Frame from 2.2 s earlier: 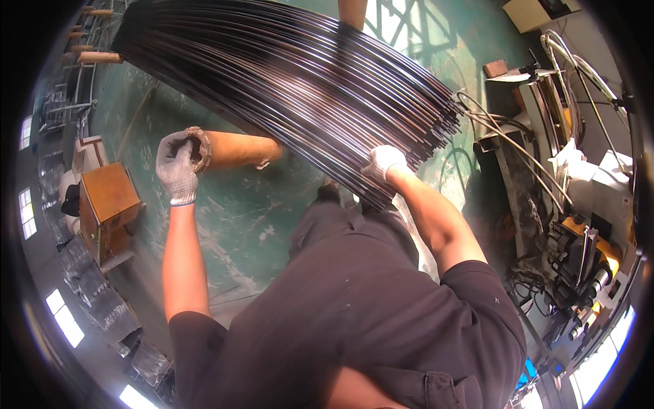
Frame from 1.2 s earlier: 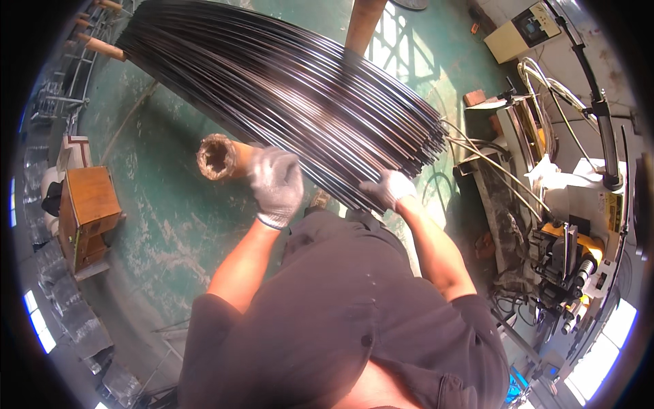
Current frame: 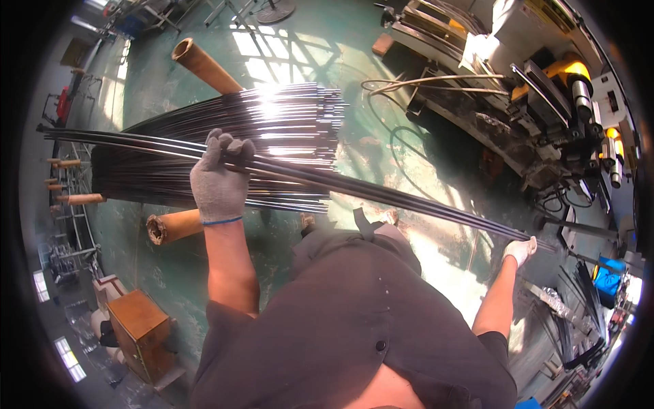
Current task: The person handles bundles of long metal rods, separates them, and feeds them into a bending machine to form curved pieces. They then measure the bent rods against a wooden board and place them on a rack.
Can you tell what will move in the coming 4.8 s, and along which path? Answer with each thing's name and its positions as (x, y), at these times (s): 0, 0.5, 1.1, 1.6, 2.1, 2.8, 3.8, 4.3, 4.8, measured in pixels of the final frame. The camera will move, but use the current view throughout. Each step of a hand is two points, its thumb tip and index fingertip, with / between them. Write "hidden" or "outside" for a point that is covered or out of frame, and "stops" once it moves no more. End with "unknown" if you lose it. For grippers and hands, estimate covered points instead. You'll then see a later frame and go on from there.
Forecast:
bundle of black metal rods: (332, 182) (427, 155) (519, 123) (548, 124) (558, 139) (559, 136) (568, 141) (552, 145) (542, 13)
left hand: (209, 142)/(217, 135) (292, 54)/(305, 44) (415, 26)/(419, 26) (424, 6)/(424, 5) (447, 23)/(450, 23) (434, 15)/(433, 17) (448, 25)/(444, 23) outside/(403, 1) outside
right hand: (523, 230)/(526, 227) (528, 202)/(525, 196) (574, 150)/(569, 145) (574, 140)/(573, 140) (582, 139)/(575, 139) (561, 139)/(562, 142) (573, 137)/(572, 140) (570, 173)/(566, 170) (511, 190)/(498, 195)

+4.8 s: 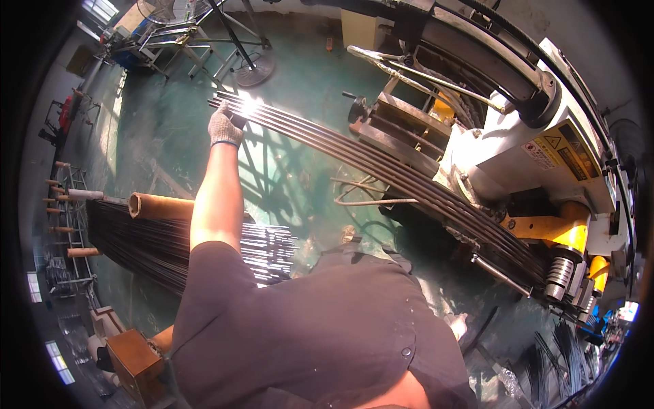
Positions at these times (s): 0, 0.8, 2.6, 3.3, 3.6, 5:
bundle of black metal rods: (531, 271) (520, 253) (565, 288) (565, 288) (565, 288) (583, 309)
left hand: (223, 101)/(228, 98) (219, 97)/(217, 93) (383, 237)/(382, 233) (387, 208)/(392, 203) (366, 185)/(363, 180) unknown
right hand: (466, 311)/(453, 310) (467, 293)/(462, 295) (488, 295)/(483, 302) (447, 341)/(440, 347) (518, 329)/(518, 331) unknown

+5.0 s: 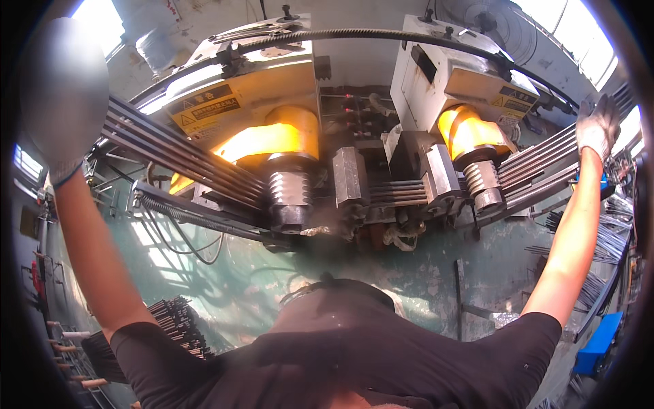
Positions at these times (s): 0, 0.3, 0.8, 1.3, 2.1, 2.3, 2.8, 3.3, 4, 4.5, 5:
bundle of black metal rods: (393, 192) (399, 194) (425, 218) (415, 226) (412, 238) (413, 225) (405, 219) (393, 215) (355, 310) outside outside
right hand: (586, 102)/(604, 94) (584, 57)/(608, 75) (568, 40)/(564, 55) (560, 39)/(557, 51) (563, 40)/(562, 54) (556, 46)/(552, 53) (561, 58)/(554, 62) (565, 55)/(556, 59) (593, 142)/(580, 145) (275, 323)/(268, 321) (175, 385)/(175, 383)

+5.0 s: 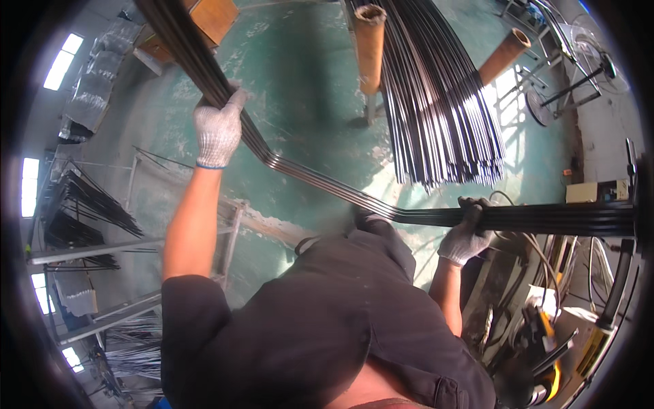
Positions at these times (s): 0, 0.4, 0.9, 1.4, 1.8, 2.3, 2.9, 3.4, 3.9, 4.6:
bundle of black metal rods: (332, 187) (304, 162) (314, 108) (316, 85) (328, 81) (348, 76) stops
left hand: (243, 92)/(239, 87) (191, 73)/(188, 71) (210, 18)/(209, 17) outside outside outside outside outside outside outside
right hand: (479, 207)/(476, 200) (404, 100)/(400, 98) (356, 50)/(356, 49) (357, 44)/(358, 45) (365, 45)/(365, 46) (366, 57)/(369, 60) (361, 46)/(363, 51) (365, 44)/(367, 47) (381, 45)/(383, 50) (358, 55)/(361, 55)

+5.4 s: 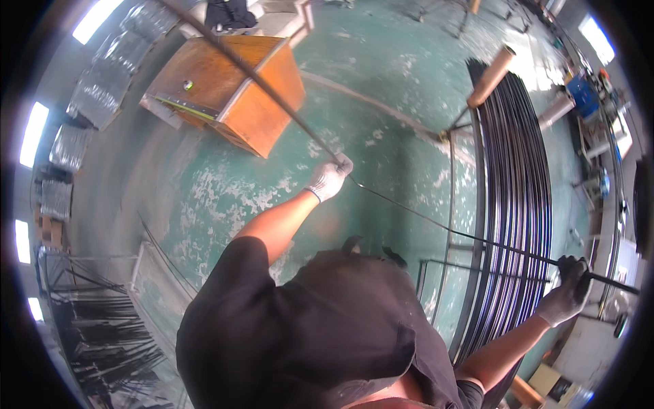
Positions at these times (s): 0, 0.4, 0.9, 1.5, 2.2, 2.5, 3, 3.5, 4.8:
single U-shaped metal rod: (409, 210) (335, 149) (304, 122) (279, 91) (260, 88) (261, 88) (260, 90) (252, 75) (250, 87)
left hand: (351, 163)/(349, 164) (261, 82)/(261, 87) (214, 116)/(214, 120) (215, 134)/(215, 139) (238, 108)/(238, 108) (245, 115)/(244, 114) (250, 112)/(243, 117) (234, 82)/(234, 87) (197, 112)/(194, 115)
right hand: (581, 267)/(581, 259) (479, 103)/(474, 104) (345, 30)/(345, 41) (271, 31)/(272, 34) (278, 52)/(277, 49) (279, 64)/(277, 62) (279, 66)/(279, 62) (273, 36)/(271, 37) (265, 48)/(269, 50)

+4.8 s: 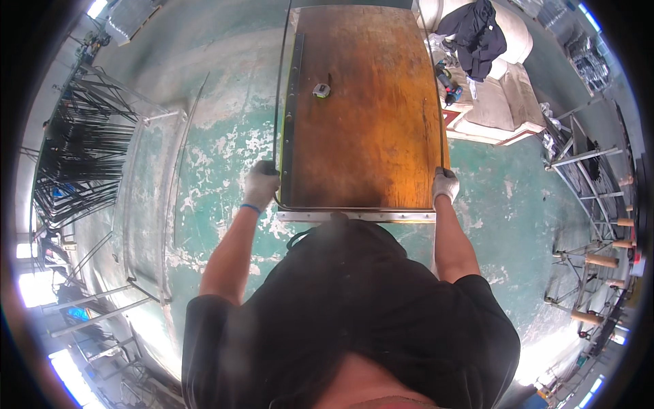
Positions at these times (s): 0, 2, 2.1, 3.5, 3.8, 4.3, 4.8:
left hand: (274, 176)/(273, 165) (318, 221)/(317, 212) (319, 221)/(317, 212) (315, 217)/(316, 212) (315, 217)/(315, 212) (318, 222)/(316, 213) (311, 169)/(311, 161)
right hand: (436, 165)/(437, 170) (422, 211)/(428, 209) (423, 211)/(429, 209) (422, 211)/(428, 209) (421, 211)/(427, 209) (424, 211)/(430, 210) (419, 215)/(424, 210)

